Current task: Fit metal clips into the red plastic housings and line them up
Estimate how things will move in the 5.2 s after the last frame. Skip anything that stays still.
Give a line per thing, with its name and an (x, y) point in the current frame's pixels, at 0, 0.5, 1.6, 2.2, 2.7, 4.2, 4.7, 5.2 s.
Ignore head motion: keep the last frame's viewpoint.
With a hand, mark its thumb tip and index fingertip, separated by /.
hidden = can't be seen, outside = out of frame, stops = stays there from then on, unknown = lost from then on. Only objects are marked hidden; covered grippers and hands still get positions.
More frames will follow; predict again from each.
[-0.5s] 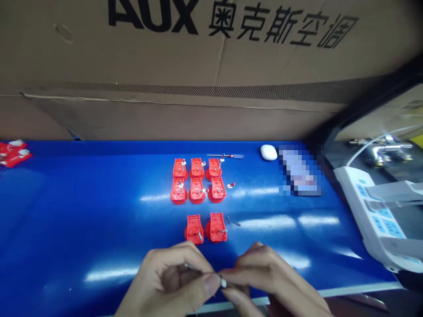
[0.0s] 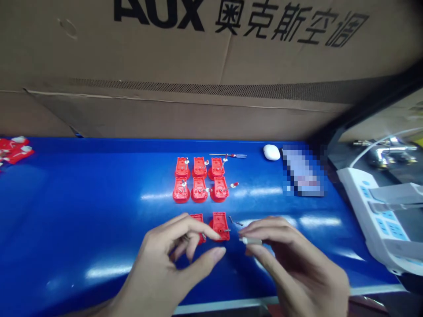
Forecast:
small metal clip with white tip: (248, 240) (233, 230) hidden (219, 232) (205, 230) (208, 239) stops
left hand: (219, 246)/(217, 245) (227, 230)/(231, 234) (192, 224)/(213, 214) (214, 236)/(221, 235) (202, 229)/(206, 230) (205, 237)/(210, 239) stops
right hand: (249, 244)/(248, 245) (238, 233)/(235, 232) (236, 246)/(228, 231) (235, 243)/(224, 240) (219, 242)/(211, 235) stops

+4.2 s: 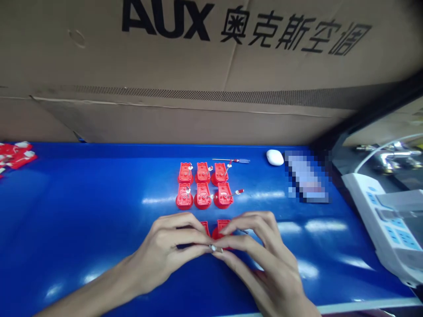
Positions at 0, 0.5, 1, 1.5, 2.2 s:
left hand: (210, 246)/(216, 248) (211, 245)/(215, 249) (211, 244)/(215, 249) (212, 246)/(218, 250) (210, 257)/(216, 229)
right hand: (224, 249)/(218, 245) (224, 250)/(219, 246) (223, 249)/(217, 245) (221, 256)/(216, 240) (250, 231)/(247, 231)

